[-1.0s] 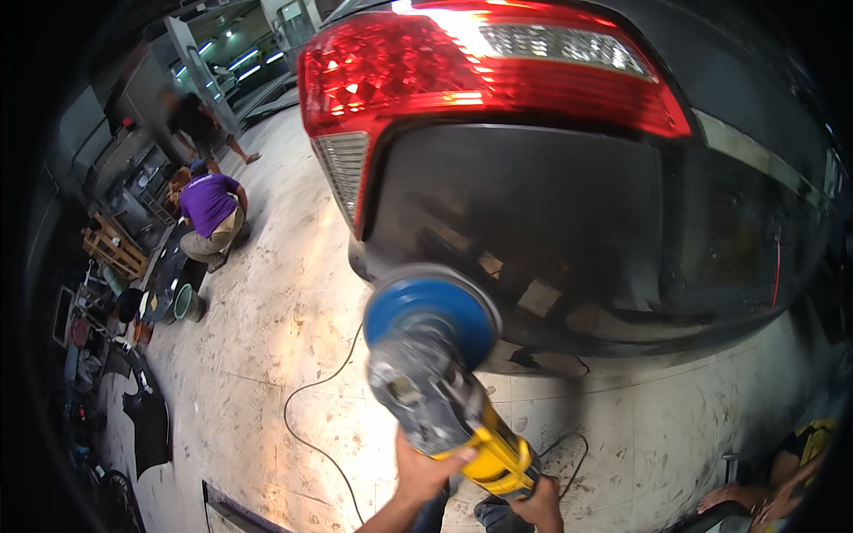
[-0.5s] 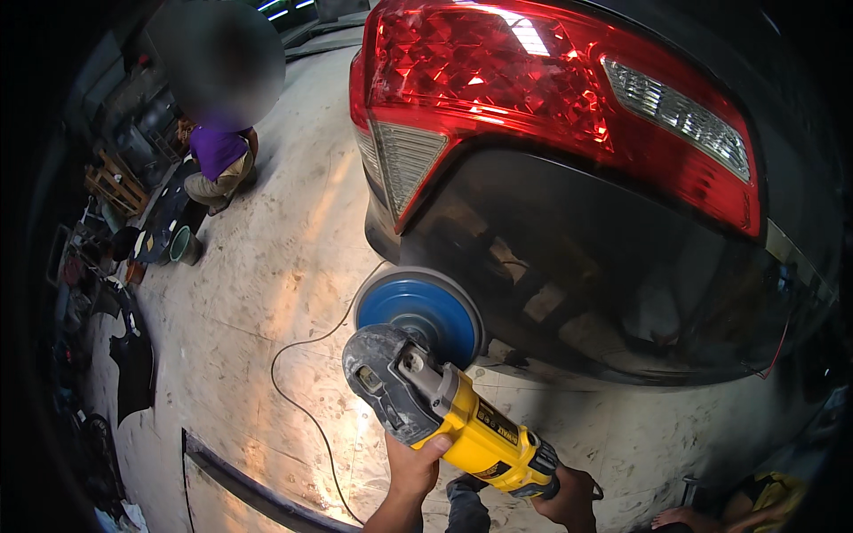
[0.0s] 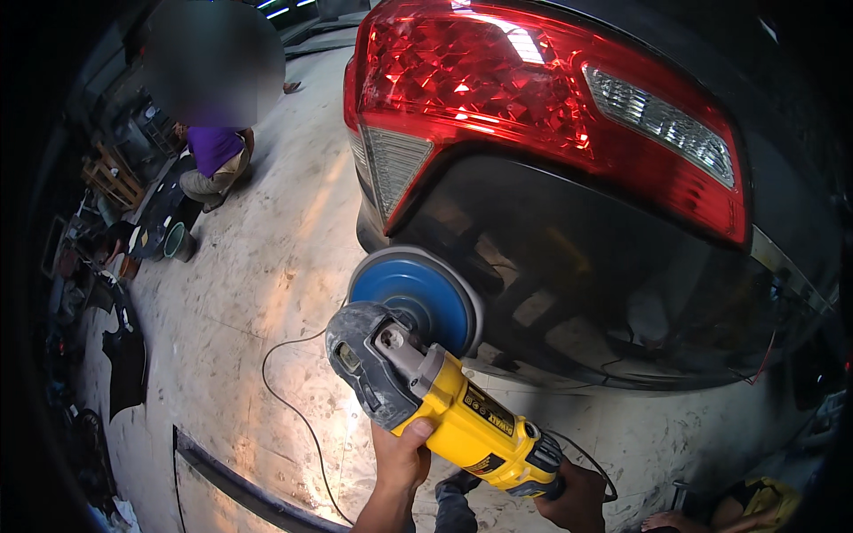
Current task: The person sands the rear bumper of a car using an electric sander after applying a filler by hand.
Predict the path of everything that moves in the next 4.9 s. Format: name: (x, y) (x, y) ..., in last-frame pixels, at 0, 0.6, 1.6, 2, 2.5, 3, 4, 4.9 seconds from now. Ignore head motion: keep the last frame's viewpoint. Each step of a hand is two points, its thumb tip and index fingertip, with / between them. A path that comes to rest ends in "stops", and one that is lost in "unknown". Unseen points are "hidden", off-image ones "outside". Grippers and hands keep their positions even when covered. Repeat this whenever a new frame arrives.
yellow electric sander with blue disc: (429, 389) (446, 379) (478, 368) (494, 365) (400, 347) (479, 439) (438, 486) (399, 507)
left hand: (424, 424)/(411, 376) (412, 422)/(439, 369) (512, 459)/(478, 380) (543, 465)/(505, 396) (410, 402)/(387, 337) (497, 498)/(484, 452) (404, 484)/(454, 469) (353, 511)/(403, 475)
right hand: (544, 484)/(550, 465) (587, 488)/(595, 459) (548, 476)/(566, 459) (535, 470)/(553, 456) (493, 415)/(503, 395) (509, 494)/(527, 478) outside outside

